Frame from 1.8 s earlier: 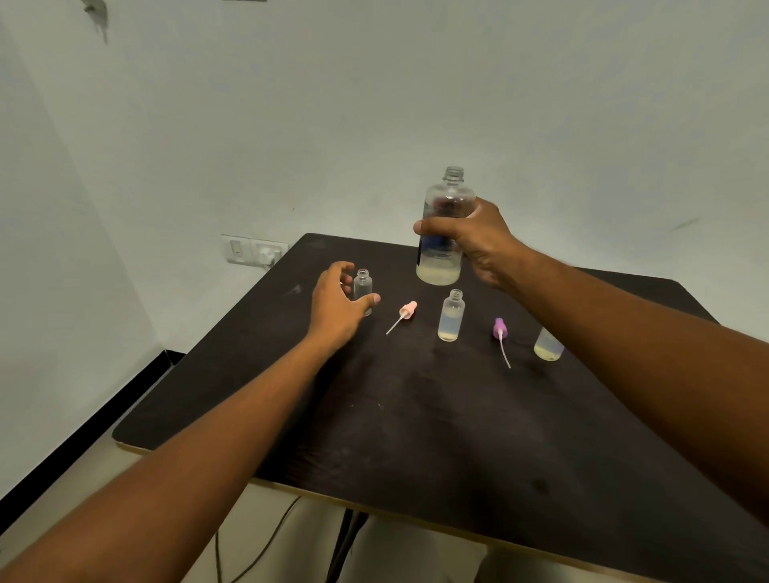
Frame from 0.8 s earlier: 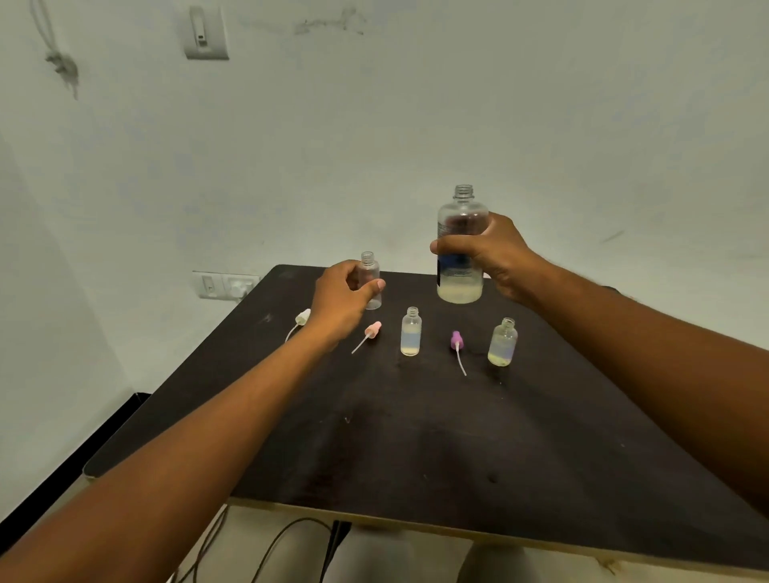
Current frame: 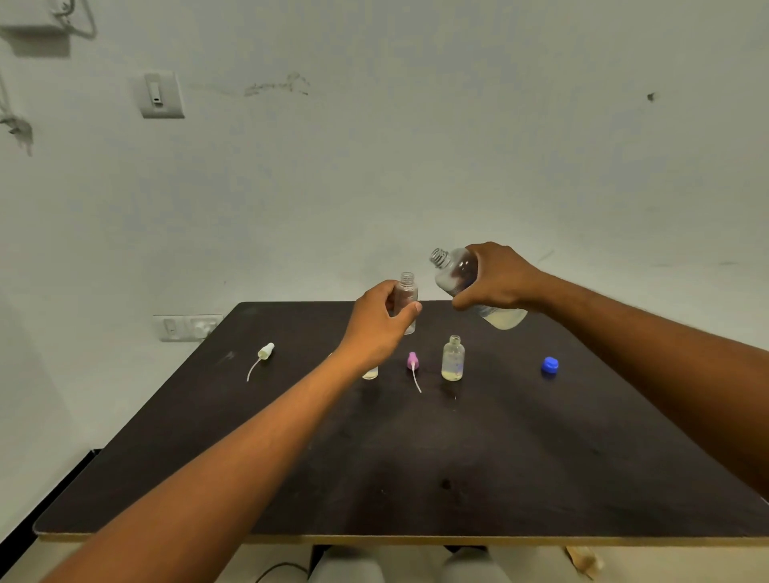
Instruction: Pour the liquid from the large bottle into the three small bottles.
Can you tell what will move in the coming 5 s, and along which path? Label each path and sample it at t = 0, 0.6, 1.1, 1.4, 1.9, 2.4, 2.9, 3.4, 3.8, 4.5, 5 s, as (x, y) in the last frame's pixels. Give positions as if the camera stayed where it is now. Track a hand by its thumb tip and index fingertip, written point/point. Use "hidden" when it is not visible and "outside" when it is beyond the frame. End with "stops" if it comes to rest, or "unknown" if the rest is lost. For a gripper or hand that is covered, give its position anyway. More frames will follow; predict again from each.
small clear bottle: (406, 303) (408, 306) (408, 310) (408, 312) (411, 313) stops
left hand: (416, 302)/(411, 298) (419, 308)/(416, 300) (420, 311)/(414, 299) (420, 312)/(413, 300) (423, 315)/(414, 303) stops
right hand: (454, 306)/(457, 277) (451, 319)/(450, 286) (450, 319)/(450, 286) (453, 318)/(451, 283) (462, 312)/(453, 280) (466, 310)/(457, 278) (469, 309)/(461, 278) stops

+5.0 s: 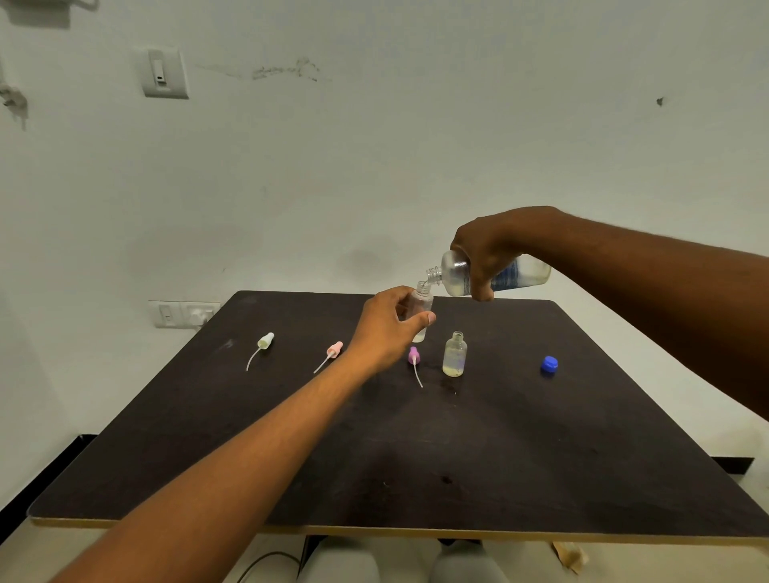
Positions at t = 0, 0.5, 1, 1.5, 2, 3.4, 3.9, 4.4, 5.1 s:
large clear bottle with blue label: (489, 272) (488, 273) (486, 270) (484, 270) (483, 269) (414, 267) (403, 278) (403, 283) (488, 267)
small clear bottle: (419, 313) (418, 315) (417, 314) (416, 315) (414, 315) (324, 304) (295, 335) (291, 342) (295, 343)
left hand: (432, 312)/(424, 301) (431, 314)/(424, 303) (430, 313)/(423, 305) (430, 315)/(422, 304) (428, 314)/(420, 301) (335, 308)/(328, 300) (305, 339)/(295, 326) (301, 347)/(292, 334) (323, 321)/(295, 294)
right hand: (480, 302)/(468, 273) (480, 304)/(466, 275) (481, 302)/(466, 272) (479, 300)/(463, 269) (475, 299)/(460, 266) (388, 272)/(399, 246) (381, 280)/(395, 257) (382, 284)/(396, 263) (466, 262)/(483, 247)

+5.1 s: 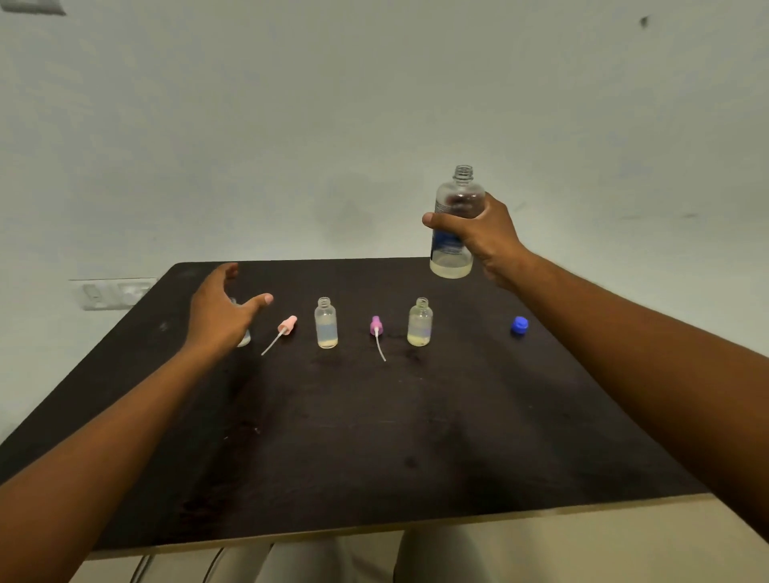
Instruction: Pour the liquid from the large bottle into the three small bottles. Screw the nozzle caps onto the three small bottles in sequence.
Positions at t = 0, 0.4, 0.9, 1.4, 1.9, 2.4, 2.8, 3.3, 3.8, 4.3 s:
large clear bottle with blue label: (457, 224) (523, 251) (503, 288) stops
small yellowish clear bottle: (419, 322) (419, 322) (419, 322) (419, 322) (419, 322) (419, 322) (423, 323) (431, 315) (441, 316) (420, 302)
purple spray nozzle cap: (376, 326) (376, 326) (376, 326) (376, 326) (376, 326) (376, 326) (376, 326) (376, 326) (381, 305) (388, 280)
left hand: (270, 295)/(235, 265) (279, 295)/(239, 265) (276, 309)/(238, 280) (277, 312)/(237, 279) (335, 286)/(295, 241) (408, 286)/(374, 234) (406, 283)/(384, 252) (403, 283)/(389, 270) (381, 323)/(381, 320) (392, 291)/(390, 274)
right hand: (431, 218)/(450, 200) (490, 246)/(510, 232) (475, 284)/(497, 268) (476, 290)/(513, 266) (475, 266)/(528, 221) (417, 301)/(457, 252) (407, 335)/(424, 300) (415, 323)/(427, 303) (425, 322)/(437, 301) (404, 310)/(416, 287)

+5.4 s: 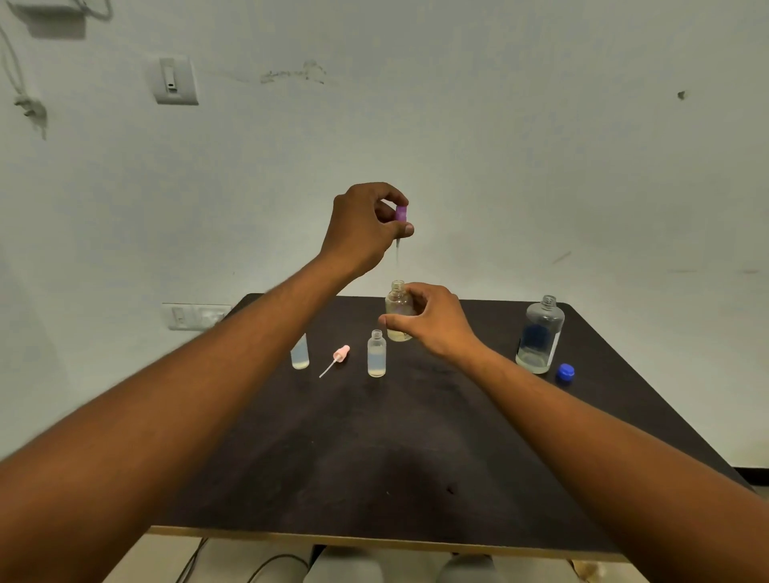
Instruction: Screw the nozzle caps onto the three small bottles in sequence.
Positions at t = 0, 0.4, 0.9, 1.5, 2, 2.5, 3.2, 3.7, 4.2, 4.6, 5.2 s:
small yellowish clear bottle: (399, 311) (403, 310) (408, 307) (415, 310) (421, 312) (425, 314) (435, 313) (438, 315) (434, 320) (433, 313) (431, 297)
purple spray nozzle cap: (400, 219) (405, 236) (408, 265) (415, 272) (423, 278) (425, 280) (437, 280) (440, 283) (434, 285) (437, 283) (435, 274)
left hand: (411, 230)/(405, 207) (415, 247)/(411, 225) (415, 276)/(414, 254) (426, 277)/(409, 244) (419, 281)/(421, 252) (428, 287)/(425, 248) (439, 286)/(435, 245) (435, 287)/(432, 249) (440, 289)/(432, 289) (420, 268)/(411, 258) (399, 279)/(388, 257)
right hand: (379, 316)/(393, 300) (384, 314)/(397, 298) (390, 310)/(401, 296) (397, 312)/(407, 292) (402, 312)/(411, 294) (406, 317)/(415, 298) (415, 315)/(424, 297) (419, 316)/(428, 298) (417, 324)/(420, 304) (418, 315)/(423, 293) (422, 301)/(431, 284)

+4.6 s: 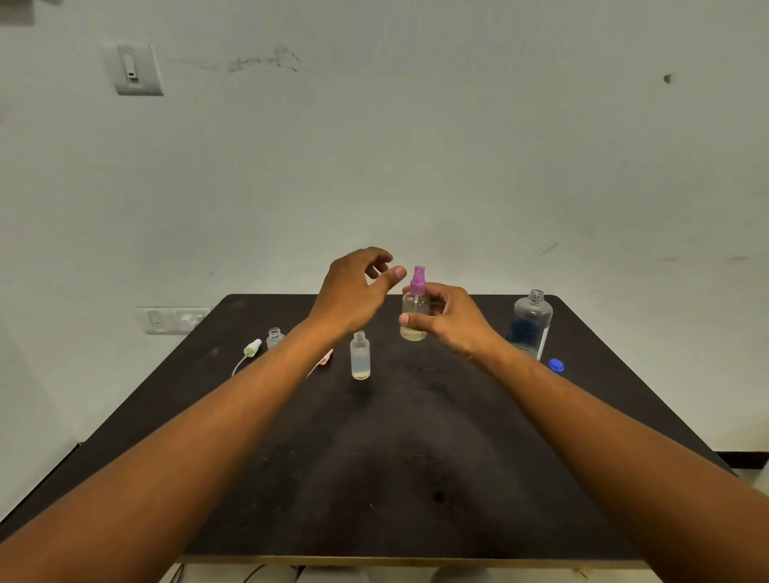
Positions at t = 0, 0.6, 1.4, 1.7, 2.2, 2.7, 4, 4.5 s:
small clear bottle: (361, 356) (361, 356) (361, 356) (361, 356) (361, 356) (361, 356) (367, 343) (380, 341)
small yellowish clear bottle: (415, 313) (414, 294) stops
pink spray nozzle cap: (327, 357) (327, 357) (327, 357) (327, 357) (327, 357) (327, 357) hidden (335, 331)
left hand: (399, 265)/(390, 254) (381, 276)/(369, 253) (383, 287)/(373, 268) (378, 287)/(367, 268) (361, 272)/(349, 248) (334, 284)/(325, 256) (328, 347)/(331, 335) (334, 338)/(338, 331)
right hand: (400, 315)/(405, 292) (406, 298)/(415, 281) (414, 301)/(421, 284) (416, 301)/(424, 285) (406, 281)/(425, 257) (360, 311)/(387, 283) (355, 350)/(363, 333) (366, 346)/(375, 330)

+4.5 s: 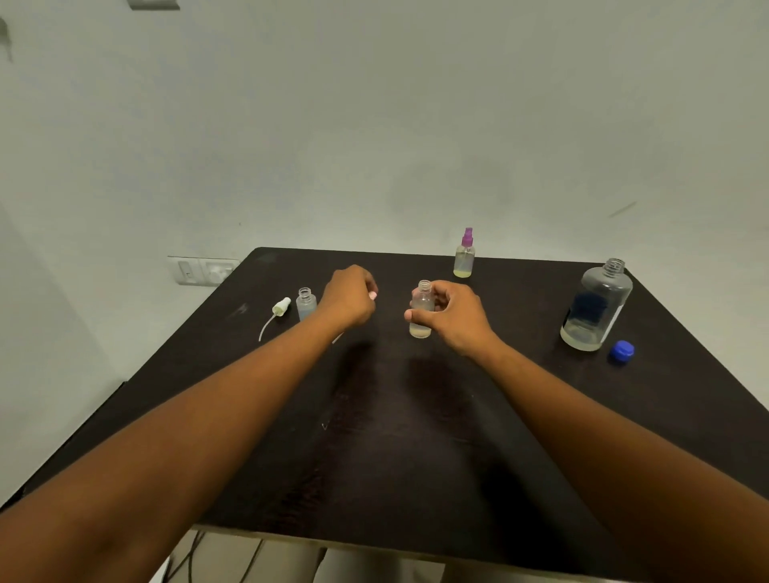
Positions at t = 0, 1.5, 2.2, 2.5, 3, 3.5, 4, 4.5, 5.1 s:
small clear bottle: (422, 309) (424, 255) (427, 246) (427, 246) (428, 248) (427, 245) (433, 250) (434, 255) (431, 260)
pink spray nozzle cap: (371, 295) (428, 104) (430, 164) (430, 186) (431, 192) (427, 186) (434, 193) (439, 199) (434, 207)
left hand: (369, 302)/(374, 294) (439, 121)/(421, 96) (442, 179)/(429, 150) (440, 201)/(430, 172) (441, 200)/(424, 161) (453, 195)/(427, 183) (451, 205)/(427, 163) (448, 213)/(429, 199) (435, 215)/(425, 210)
right hand: (407, 314)/(417, 295) (399, 252)/(417, 235) (402, 242)/(420, 228) (402, 242)/(419, 226) (403, 243)/(419, 226) (404, 240)/(422, 218) (408, 242)/(424, 220) (413, 249)/(424, 227) (415, 253)/(417, 230)

